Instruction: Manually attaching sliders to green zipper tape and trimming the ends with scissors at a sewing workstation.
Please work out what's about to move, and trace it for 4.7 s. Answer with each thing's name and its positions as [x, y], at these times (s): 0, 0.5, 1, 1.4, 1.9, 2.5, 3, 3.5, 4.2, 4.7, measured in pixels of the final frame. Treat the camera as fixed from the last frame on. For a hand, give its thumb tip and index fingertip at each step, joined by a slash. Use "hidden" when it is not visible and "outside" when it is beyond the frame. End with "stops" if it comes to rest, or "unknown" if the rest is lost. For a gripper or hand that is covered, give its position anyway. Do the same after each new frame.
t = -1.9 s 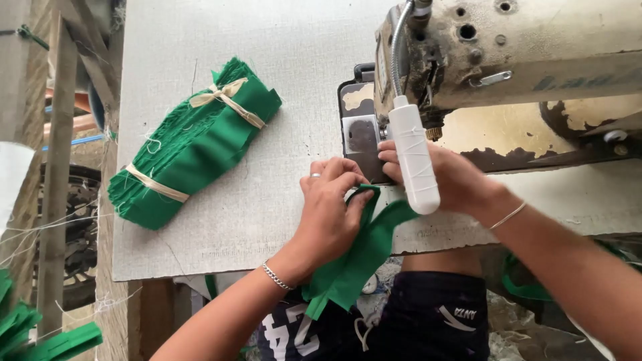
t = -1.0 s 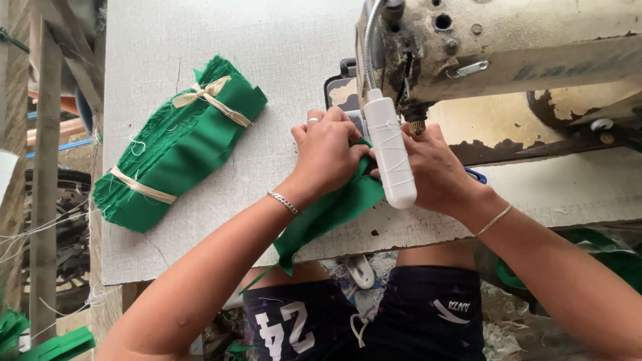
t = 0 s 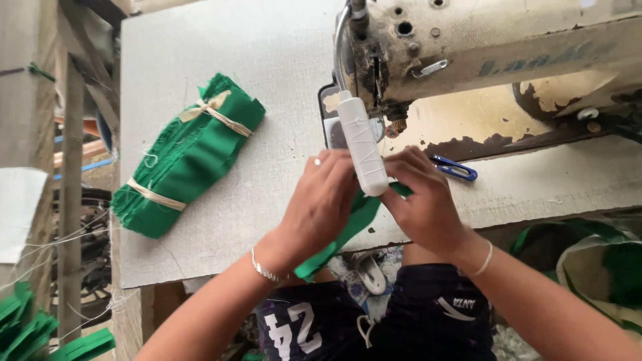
green fabric piece with zipper: [353, 221] [362, 259] [365, 271] [358, 277] [362, 268] [348, 259] [354, 238] [335, 216] [336, 196] [327, 199]
left hand: [356, 174]/[366, 168] [364, 235]/[362, 215] [358, 247]/[358, 228] [360, 239]/[363, 233] [363, 236]/[365, 228] [355, 210]/[357, 206] [361, 181]/[367, 180] [354, 162]/[351, 167] [353, 151]/[351, 155] [350, 167]/[350, 169]
right hand: [373, 182]/[369, 173] [366, 226]/[359, 231] [368, 243]/[361, 243] [369, 249]/[360, 251] [372, 231]/[369, 235] [370, 206]/[364, 207] [384, 180]/[373, 189] [374, 161]/[364, 166] [374, 168]/[379, 166] [385, 163]/[381, 167]

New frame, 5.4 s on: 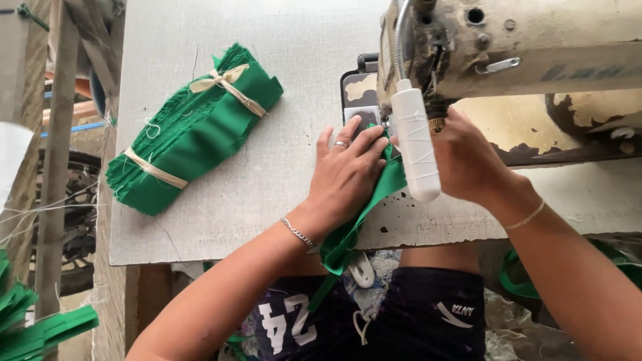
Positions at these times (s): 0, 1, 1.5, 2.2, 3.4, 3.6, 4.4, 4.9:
green fabric piece with zipper: [373, 196] [371, 202] [358, 218] [353, 223] [365, 200] [366, 201] [372, 204] [390, 215]
left hand: [384, 161]/[386, 140] [379, 168]/[389, 140] [373, 166]/[384, 144] [372, 169]/[380, 145] [380, 167]/[388, 147] [381, 170]/[390, 148] [359, 173]/[384, 151] [364, 184]/[395, 160]
right hand: [394, 158]/[402, 143] [386, 176]/[396, 161] [378, 174]/[387, 158] [380, 173]/[387, 154] unknown

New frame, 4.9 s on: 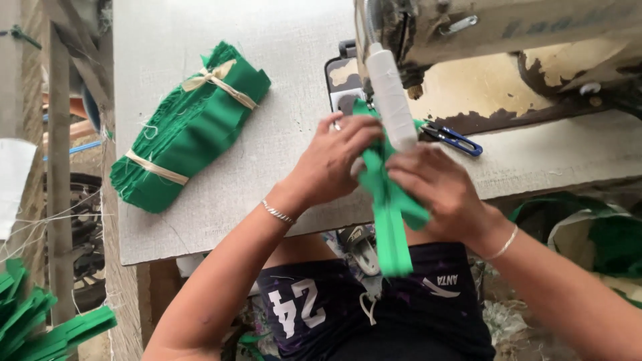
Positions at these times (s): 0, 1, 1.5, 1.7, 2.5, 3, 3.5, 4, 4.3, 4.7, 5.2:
green fabric piece with zipper: [383, 186] [377, 186] [380, 185] [380, 176] [380, 176] [386, 167] [387, 174] [397, 161] [396, 171] [390, 180] [395, 151]
left hand: [357, 163]/[383, 135] [359, 144]/[377, 136] [351, 181]/[376, 149] [357, 178]/[379, 144] [361, 240]/[382, 182] [380, 190]/[385, 190] [387, 215]/[387, 165] [371, 164]/[378, 153] [380, 165]/[384, 160] [365, 234]/[388, 181] [377, 233]/[383, 179]
right hand: [392, 205]/[387, 175] [400, 185]/[382, 178] [400, 192]/[381, 180] [401, 183]/[384, 178] [396, 219]/[387, 206] [401, 217]/[388, 202] [394, 235]/[384, 212] [419, 194]/[409, 184] [400, 227]/[396, 211] [395, 231]/[391, 219] [394, 209]/[391, 197]

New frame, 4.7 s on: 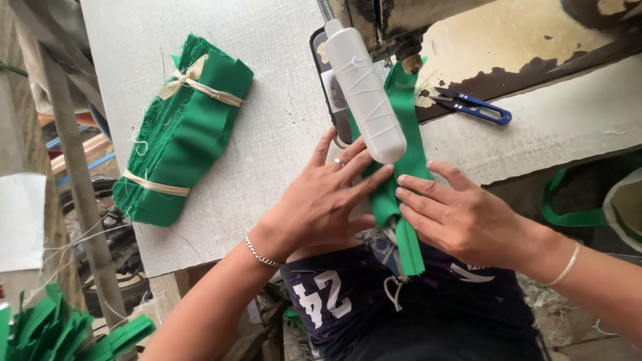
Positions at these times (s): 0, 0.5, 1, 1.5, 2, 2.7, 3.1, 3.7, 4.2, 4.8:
green fabric piece with zipper: [396, 163] [399, 129] [391, 99] [392, 98] [391, 97] [394, 97] [386, 77] [379, 69] [327, 5] [342, 125]
left hand: [375, 225]/[394, 165] [386, 226]/[388, 163] [380, 187]/[379, 123] [385, 196]/[381, 145] [370, 149]/[377, 145] [370, 163]/[372, 159] [349, 121]/[349, 127] [346, 101]/[345, 95] [340, 44]/[346, 56] [374, 189]/[348, 137]
right hand: [407, 222]/[401, 208] [404, 196]/[399, 183] [379, 159]/[384, 142] [399, 174]/[392, 167] [396, 177]/[393, 168] [390, 173]/[407, 175] [383, 133]/[374, 118] [381, 120]/[373, 101] [376, 131]/[388, 110] [469, 112]/[478, 94]

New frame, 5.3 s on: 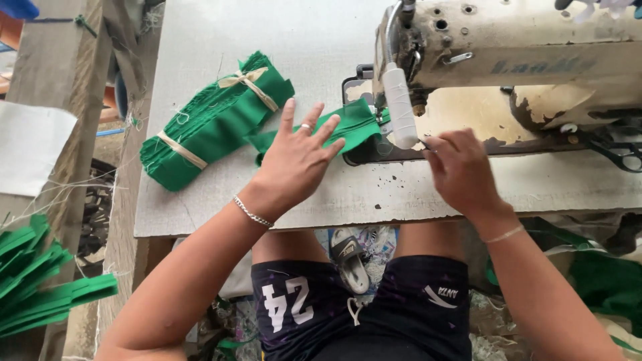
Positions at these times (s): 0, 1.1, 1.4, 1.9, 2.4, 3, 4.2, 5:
green fabric piece with zipper: [331, 130] [320, 109] [317, 111] [318, 107] [309, 98] [265, 195] [299, 173] [358, 166]
blue thread snips: [429, 148] [455, 160] [455, 160] [455, 160] [449, 154] [359, 173] [464, 146] [464, 146]
left hand: [325, 168]/[341, 147] [364, 138]/[371, 127] [363, 143]/[371, 131] [362, 143]/[373, 131] [360, 134]/[368, 116] [321, 218]/[299, 185] [361, 194]/[366, 188] [351, 235]/[344, 219]
right hand: [425, 153]/[427, 142] [391, 144]/[387, 145] [386, 147]/[389, 149] [387, 141]/[381, 133] [447, 153]/[443, 135] [373, 183]/[366, 169] [369, 177]/[366, 169] [358, 211]/[352, 207]

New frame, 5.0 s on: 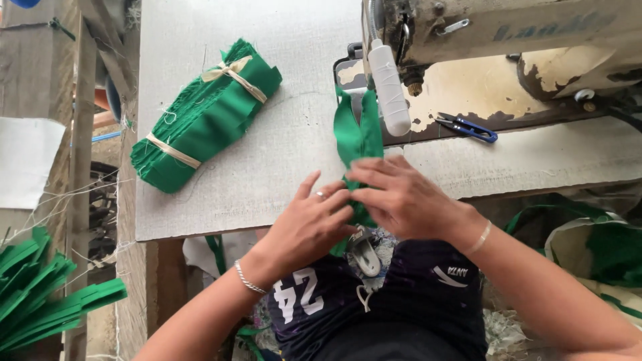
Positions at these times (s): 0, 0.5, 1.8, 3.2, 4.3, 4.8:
green fabric piece with zipper: [358, 155] [412, 147] [444, 95] stops
left hand: [356, 227]/[347, 212] [368, 181]/[375, 153] [374, 157]/[376, 128] [373, 109]/[368, 111] [371, 129]/[376, 113] [373, 133]/[374, 116]
right hand: [361, 203]/[355, 199] [413, 159]/[407, 146] [391, 131]/[397, 122] [392, 115]/[384, 109] [392, 125]/[391, 122] [392, 133]/[388, 124]

